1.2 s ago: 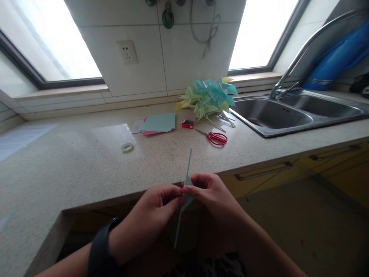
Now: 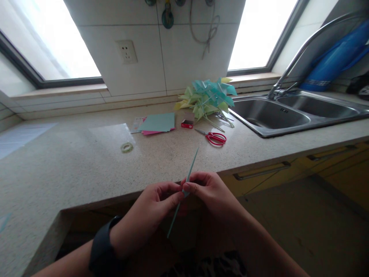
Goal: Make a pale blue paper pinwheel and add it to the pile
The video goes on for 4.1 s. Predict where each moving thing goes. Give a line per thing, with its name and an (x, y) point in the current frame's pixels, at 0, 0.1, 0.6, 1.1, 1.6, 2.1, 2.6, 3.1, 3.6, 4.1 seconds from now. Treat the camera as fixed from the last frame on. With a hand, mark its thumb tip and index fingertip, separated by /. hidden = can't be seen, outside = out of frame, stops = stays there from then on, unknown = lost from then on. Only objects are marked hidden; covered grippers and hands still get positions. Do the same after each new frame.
pale blue rolled paper stick: (183, 193) (183, 191) (183, 190) (184, 192) (184, 186) (178, 183) (154, 157) (149, 151) (148, 146) (158, 143)
small roll of clear tape: (127, 147) (127, 147) (127, 147) (127, 147) (127, 147) (127, 147) (127, 147) (145, 142) (164, 137) (166, 139)
left hand: (190, 193)/(190, 196) (191, 201)/(188, 198) (189, 199)/(192, 198) (190, 198)/(195, 200) (186, 189)/(188, 188) (182, 186)/(185, 186) (155, 158)/(156, 159) (150, 152)/(151, 155) (151, 145)/(151, 147) (159, 143)/(162, 144)
right hand: (181, 186)/(180, 188) (181, 183)/(182, 187) (183, 184)/(180, 185) (185, 185)/(183, 186) (182, 186)/(182, 189) (178, 181)/(181, 183) (155, 138)/(154, 141) unknown

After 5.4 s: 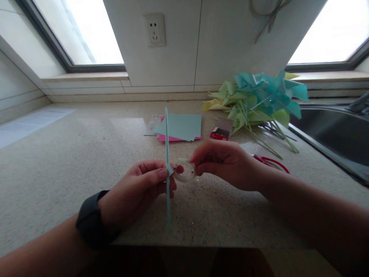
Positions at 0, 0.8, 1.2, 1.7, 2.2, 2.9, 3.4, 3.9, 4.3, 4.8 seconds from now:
pale blue rolled paper stick: (168, 170) (169, 169) (169, 170) (171, 170) (176, 177) (176, 180) (173, 178) (176, 182) (172, 177) (170, 179)
small roll of clear tape: (184, 171) (183, 167) (183, 168) (188, 160) (185, 174) (187, 187) (188, 185) (191, 184) (186, 184) (186, 182)
left hand: (172, 170)/(177, 172) (171, 169)/(177, 170) (172, 169)/(175, 172) (173, 169)/(179, 166) (178, 180)/(183, 181) (178, 184)/(184, 186) (175, 180)/(181, 177) (178, 185)/(182, 183) (174, 180)/(180, 177) (175, 181)/(181, 180)
right hand: (195, 171)/(194, 164) (196, 163)/(188, 160) (194, 178)/(183, 171) (198, 166)/(190, 169) (196, 177)/(186, 181) (188, 195)/(193, 196) (197, 191)/(194, 192) (197, 190)/(197, 190) (195, 188)/(191, 190) (195, 183)/(189, 188)

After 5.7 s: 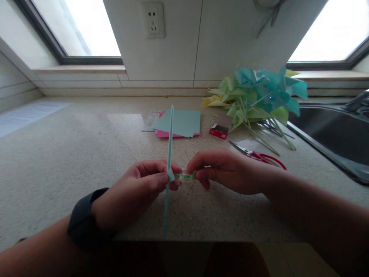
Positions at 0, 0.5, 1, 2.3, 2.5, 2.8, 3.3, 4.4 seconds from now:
pale blue rolled paper stick: (170, 173) (169, 175) (173, 174) (171, 172) (169, 171) (168, 171) (171, 175) (177, 183)
small roll of clear tape: (185, 177) (186, 180) (184, 173) (184, 178) (184, 178) (184, 179) (188, 179) (192, 187)
left hand: (175, 177)/(180, 174) (175, 177)/(179, 176) (179, 177)/(184, 172) (176, 174)/(182, 171) (174, 173)/(179, 171) (171, 174)/(177, 171) (175, 180)/(182, 175) (182, 190)/(184, 187)
right hand: (194, 177)/(188, 180) (192, 186)/(192, 185) (190, 178)/(191, 182) (190, 179)/(189, 181) (192, 177)/(188, 180) (194, 180)/(187, 182) (201, 187)/(193, 187) (206, 194)/(194, 194)

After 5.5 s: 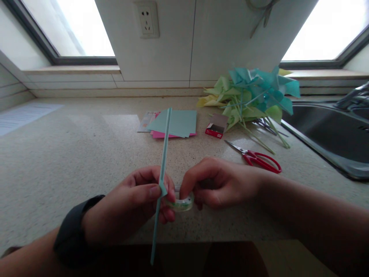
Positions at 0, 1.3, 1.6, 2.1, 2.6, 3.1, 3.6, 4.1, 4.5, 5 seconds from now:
pale blue rolled paper stick: (161, 187) (165, 183) (164, 185) (159, 178) (166, 180) stops
small roll of clear tape: (181, 202) (180, 194) (180, 196) (185, 191) (183, 186) stops
left hand: (165, 188)/(167, 192) (168, 185)/(168, 186) (169, 186)/(168, 188) (164, 179)/(173, 179) (170, 183)/(174, 181) (168, 180)/(170, 179) stops
right hand: (195, 204)/(181, 206) (197, 196)/(181, 199) (198, 196)/(180, 201) (199, 197)/(187, 198) (196, 191)/(183, 192) (196, 188)/(178, 189) (196, 187)/(180, 191) (194, 190)/(182, 192) (197, 189)/(182, 192) (193, 192)/(186, 195)

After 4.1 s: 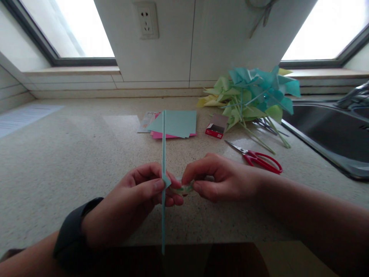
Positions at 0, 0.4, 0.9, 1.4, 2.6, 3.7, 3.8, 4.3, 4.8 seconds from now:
pale blue rolled paper stick: (164, 181) (165, 181) (166, 181) (162, 180) (162, 179) (159, 176) (155, 171) (163, 182) (164, 181)
small roll of clear tape: (182, 189) (183, 188) (183, 187) (182, 190) (183, 188) (179, 181) (178, 178) (189, 187) (187, 181)
left hand: (169, 182)/(170, 183) (170, 182)/(170, 183) (171, 181)/(170, 181) (167, 182)/(168, 180) (167, 180)/(167, 179) (166, 175)/(168, 173) (163, 172)/(165, 169) (168, 181)/(171, 182) (170, 182)/(172, 181)
right hand: (194, 191)/(183, 193) (197, 190)/(183, 193) (193, 193)/(187, 196) (195, 191)/(185, 195) (196, 193)/(188, 197) (190, 185)/(181, 183) (188, 190)/(181, 177) (192, 185)/(197, 181) (185, 179)/(200, 173)

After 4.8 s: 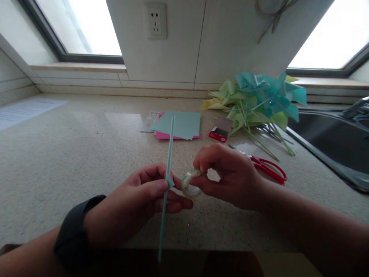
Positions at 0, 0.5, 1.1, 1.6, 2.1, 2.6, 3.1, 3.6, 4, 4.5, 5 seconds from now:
pale blue rolled paper stick: (168, 182) (169, 183) (168, 183) (169, 182) (168, 180) (174, 191) (173, 182) (176, 184) stops
small roll of clear tape: (192, 184) (191, 179) (191, 180) (191, 180) (196, 175) (192, 192) (188, 184) (189, 175) (189, 179) (188, 178) (190, 183)
left hand: (174, 184)/(177, 183) (177, 185)/(180, 177) (178, 184)/(176, 181) (175, 186)/(177, 183) (175, 179)/(179, 173) (179, 193)/(184, 191) (178, 186)/(184, 185) (181, 187)/(183, 195) (183, 190)/(184, 199) (182, 189)/(184, 194) (179, 191)/(181, 199)
right hand: (190, 182)/(206, 176) (191, 180)/(202, 172) (188, 182)/(203, 174) (189, 183)/(201, 174) (197, 173)/(198, 168) (195, 188)/(204, 185) (194, 191)/(198, 177) (195, 182)/(200, 177) (195, 183)/(207, 184) (191, 187)/(197, 173) (190, 191)/(211, 185)

